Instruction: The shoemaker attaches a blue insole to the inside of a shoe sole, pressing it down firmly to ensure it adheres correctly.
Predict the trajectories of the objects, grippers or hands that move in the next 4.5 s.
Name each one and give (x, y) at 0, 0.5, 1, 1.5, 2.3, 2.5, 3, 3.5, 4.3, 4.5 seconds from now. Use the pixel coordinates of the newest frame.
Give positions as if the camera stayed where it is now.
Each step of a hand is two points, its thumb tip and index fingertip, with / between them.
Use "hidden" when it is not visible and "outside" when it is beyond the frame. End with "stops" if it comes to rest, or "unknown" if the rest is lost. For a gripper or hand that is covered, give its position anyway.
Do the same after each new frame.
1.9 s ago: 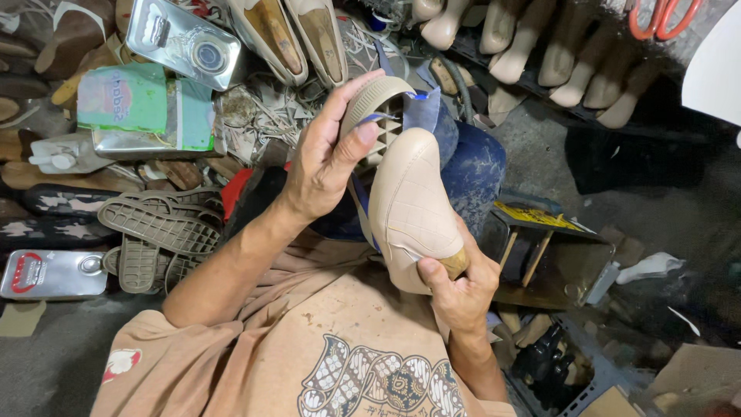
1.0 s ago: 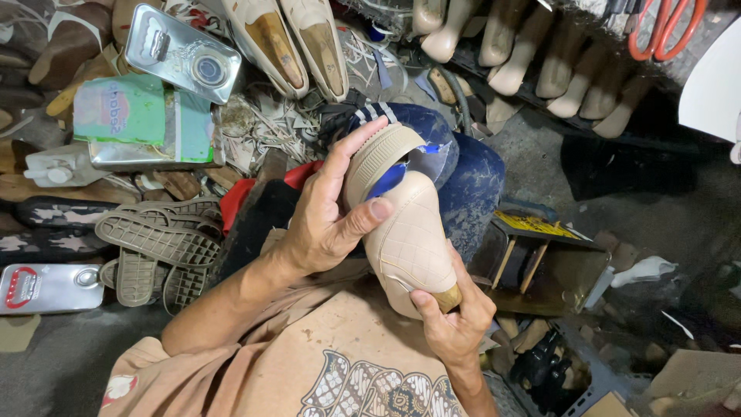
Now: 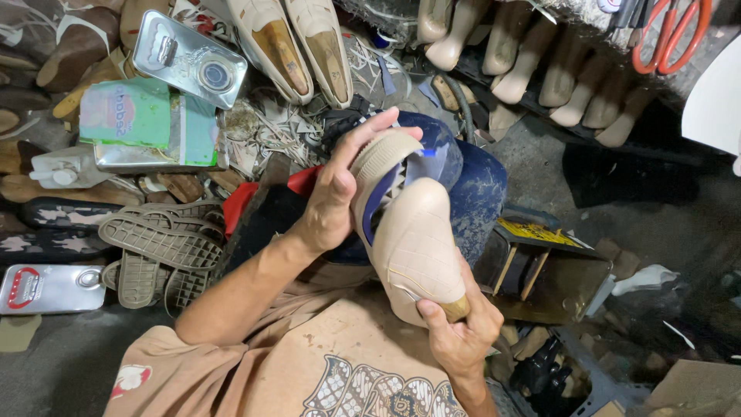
beige shoe upper on a wooden last: (419, 249) (435, 244) (426, 238) (423, 235) (477, 266) (445, 245) (427, 242) (421, 258) (418, 233) (418, 232)
beige rubber shoe sole: (380, 183) (377, 184) (381, 173) (380, 175) (372, 179) (380, 178) (382, 162) (380, 162) stops
blue strip with grey backing: (428, 164) (419, 164) (428, 151) (433, 155) (407, 162) (417, 162) (424, 146) (418, 149) (430, 143) (430, 142)
blue strip with grey backing: (374, 208) (374, 190) (387, 184) (382, 195) (364, 179) (386, 170) (387, 174) (377, 169) (385, 173) (386, 173)
left hand: (344, 186)/(395, 122) (391, 218)/(379, 107) (384, 208)/(394, 114) (411, 247)/(399, 124) (398, 197)/(377, 102) (391, 197)/(392, 108) (382, 186)/(397, 112) (381, 177)/(392, 111) (390, 193)/(399, 121) (391, 195)/(398, 120)
right hand: (427, 307)/(463, 264) (444, 301)/(474, 256) (432, 292)/(466, 248) (429, 289)/(463, 246) (475, 322)/(506, 279) (452, 302)/(481, 261) (439, 294)/(463, 248) (435, 307)/(461, 261) (427, 286)/(460, 244) (428, 283)/(460, 242)

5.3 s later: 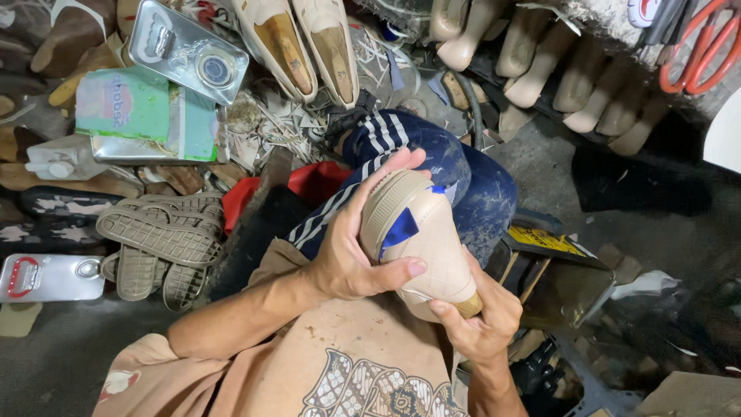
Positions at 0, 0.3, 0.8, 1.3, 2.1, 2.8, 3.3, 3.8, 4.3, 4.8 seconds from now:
beige shoe upper on a wooden last: (432, 251) (460, 271) (484, 326) (494, 315) (513, 315) (509, 301) (500, 312) (513, 270) (462, 232) (458, 235)
beige rubber shoe sole: (388, 211) (394, 251) (459, 390) (471, 375) (493, 390) (493, 388) (479, 396) (492, 316) (462, 272) (456, 304)
blue strip with grey backing: (440, 190) (438, 213) (447, 365) (459, 348) (490, 368) (495, 369) (463, 370) hidden hidden hidden
blue strip with grey backing: (399, 229) (418, 268) (500, 390) (514, 365) (550, 383) (531, 383) (518, 384) (391, 294) (437, 278) (472, 265)
left hand: (422, 270)/(405, 158) (443, 317)/(388, 211) (447, 390)/(445, 319) (483, 404)/(508, 353) (483, 391)/(515, 349) (484, 381)/(518, 351) (477, 407)/(496, 350) (395, 337)/(404, 281) (407, 319)/(400, 260) (396, 311)/(391, 264)
right hand: (435, 306)/(467, 258) (506, 310)/(480, 257) (488, 225)/(465, 261) (483, 209)/(458, 243) (487, 406)/(542, 397) (484, 395)/(544, 410) (447, 410)/(566, 381) (639, 357)/(580, 253) (469, 294)/(518, 215) (462, 335)/(512, 300)

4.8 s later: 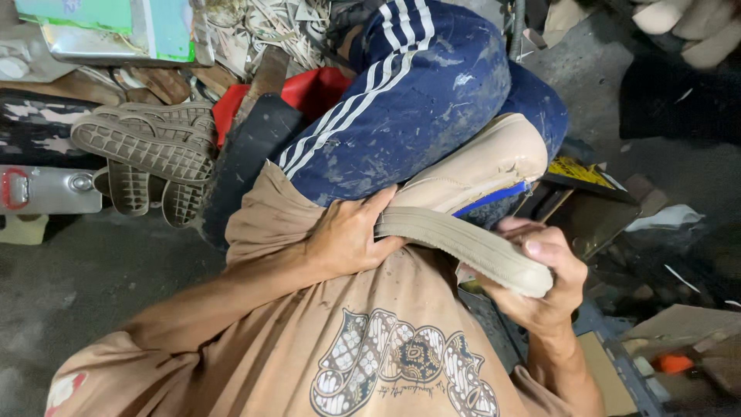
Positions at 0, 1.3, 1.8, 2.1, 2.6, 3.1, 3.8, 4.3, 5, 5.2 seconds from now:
beige shoe upper on a wooden last: (477, 164) (497, 147) (515, 145) (495, 200) (502, 227) (510, 201) (470, 203) (484, 194) (470, 194) (476, 184)
beige rubber shoe sole: (465, 243) (476, 197) (486, 205) (457, 269) (440, 311) (438, 285) (453, 299) (462, 276) (461, 279) (461, 266)
blue strip with grey backing: (489, 200) hidden hidden (446, 242) (432, 253) (418, 265) (448, 276) (455, 253) (445, 262) (449, 244)
left hand: (399, 246)/(396, 195) (412, 242)/(403, 188) (481, 240)/(491, 148) (408, 246)/(426, 200) (489, 273)/(534, 233) (503, 236)/(509, 193) (425, 282)/(472, 263) (422, 263)/(443, 248) (416, 270)/(420, 253) (421, 258)/(426, 238)
right hand: (469, 276)/(533, 245) (470, 216)/(568, 121) (473, 229)/(534, 171) (499, 302)/(509, 275) (458, 332)/(462, 338) (424, 327)/(445, 328) (453, 311)/(461, 316) (464, 282)/(488, 287) (473, 272)/(492, 280) (484, 262)/(499, 265)

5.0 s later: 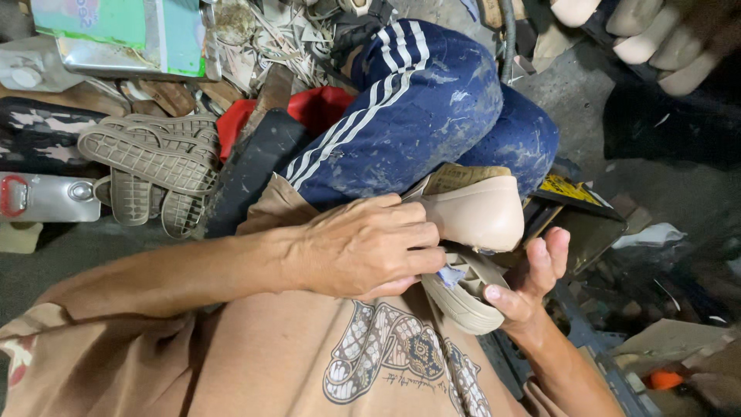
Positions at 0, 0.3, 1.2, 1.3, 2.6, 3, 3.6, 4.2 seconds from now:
beige shoe upper on a wooden last: (472, 211) (478, 201) (511, 167) (508, 170) (527, 144) (519, 191) (517, 192) (501, 194)
beige rubber shoe sole: (463, 292) (463, 279) (478, 212) (478, 215) (495, 203) (494, 267) (493, 278) (481, 269)
blue strip with grey backing: (449, 275) (453, 257) (458, 181) (458, 185) hidden hidden hidden hidden
left hand: (420, 282)/(426, 266) (426, 270)/(431, 252) (444, 229)/(451, 192) (446, 232)/(452, 193) (489, 241)/(504, 200) (497, 302)/(507, 255) (486, 300)/(490, 262) (474, 279)/(485, 247)
right hand: (473, 286)/(492, 293) (484, 276)/(498, 278) (464, 235)/(534, 179) (461, 238)/(530, 181) (477, 229)/(523, 199) (470, 275)/(506, 255) (468, 291)/(498, 268) (465, 276)/(500, 255)

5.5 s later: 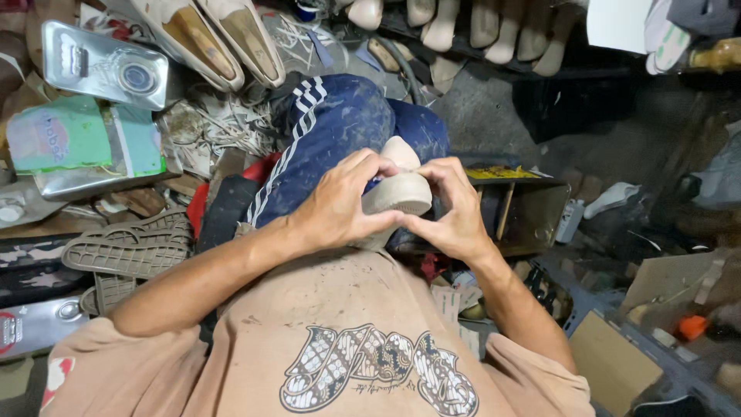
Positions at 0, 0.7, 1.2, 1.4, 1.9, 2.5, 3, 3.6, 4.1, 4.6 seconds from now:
beige shoe upper on a wooden last: (397, 156) (402, 146) (404, 146) (408, 146) (408, 130) (410, 122) (396, 239) (394, 229) (388, 173) (386, 177)
beige rubber shoe sole: (394, 199) (405, 191) (407, 186) (412, 185) (413, 162) (410, 146) (399, 274) (393, 267) (398, 206) (389, 213)
blue strip with grey backing: hidden hidden hidden hidden hidden hidden hidden (425, 247) (422, 188) (401, 197)
left hand: (402, 224)/(396, 182) (400, 206)/(399, 174) (405, 201)/(401, 169) (406, 206)/(399, 174) (411, 172)/(403, 145) (416, 171)/(398, 125) (407, 300)/(412, 225) (344, 292)/(348, 227) (330, 226)/(335, 163) (336, 230)/(346, 174)
right hand: (396, 221)/(418, 179) (412, 210)/(426, 180) (415, 204)/(430, 176) (413, 199)/(433, 166) (419, 188)/(437, 154) (416, 174)/(446, 111) (406, 292)/(443, 209) (421, 263)/(458, 202) (472, 215)/(505, 161) (427, 215)/(434, 195)

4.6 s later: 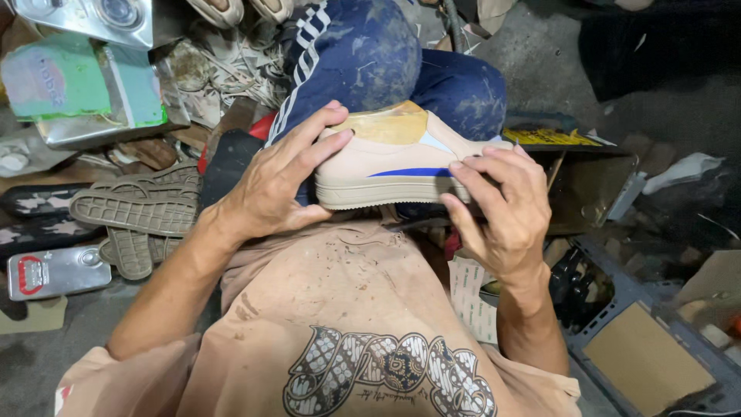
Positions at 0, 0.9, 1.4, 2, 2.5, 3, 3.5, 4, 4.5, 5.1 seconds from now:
beige shoe upper on a wooden last: (399, 146) (403, 160) (406, 139) (436, 133) (396, 137) (381, 134) (379, 145) (377, 140) (377, 138) (369, 145)
beige rubber shoe sole: (399, 192) (399, 203) (409, 183) (439, 176) (396, 184) (378, 183) (377, 190) (375, 187) (372, 187) (373, 194)
blue strip with grey backing: (417, 173) (434, 195) (474, 170) (480, 160) (401, 165) (386, 166) (381, 177) (384, 173) (383, 172) (393, 168)
left hand: (337, 206)/(346, 141) (321, 209)/(330, 161) (421, 192)/(460, 134) (422, 221)/(439, 116) (370, 198)/(354, 121) (359, 190)/(345, 116) (339, 192)/(358, 132) (332, 182)/(356, 132) (328, 179)/(354, 132) (326, 179)/(347, 133)
right hand: (449, 199)/(460, 174) (513, 190)/(510, 161) (515, 179)/(514, 175) (528, 187)/(551, 162) (420, 163)/(420, 170) (397, 173)/(403, 160) (396, 182)/(404, 185) (382, 181)/(398, 182) (374, 180)/(380, 177) (406, 173)/(423, 182)

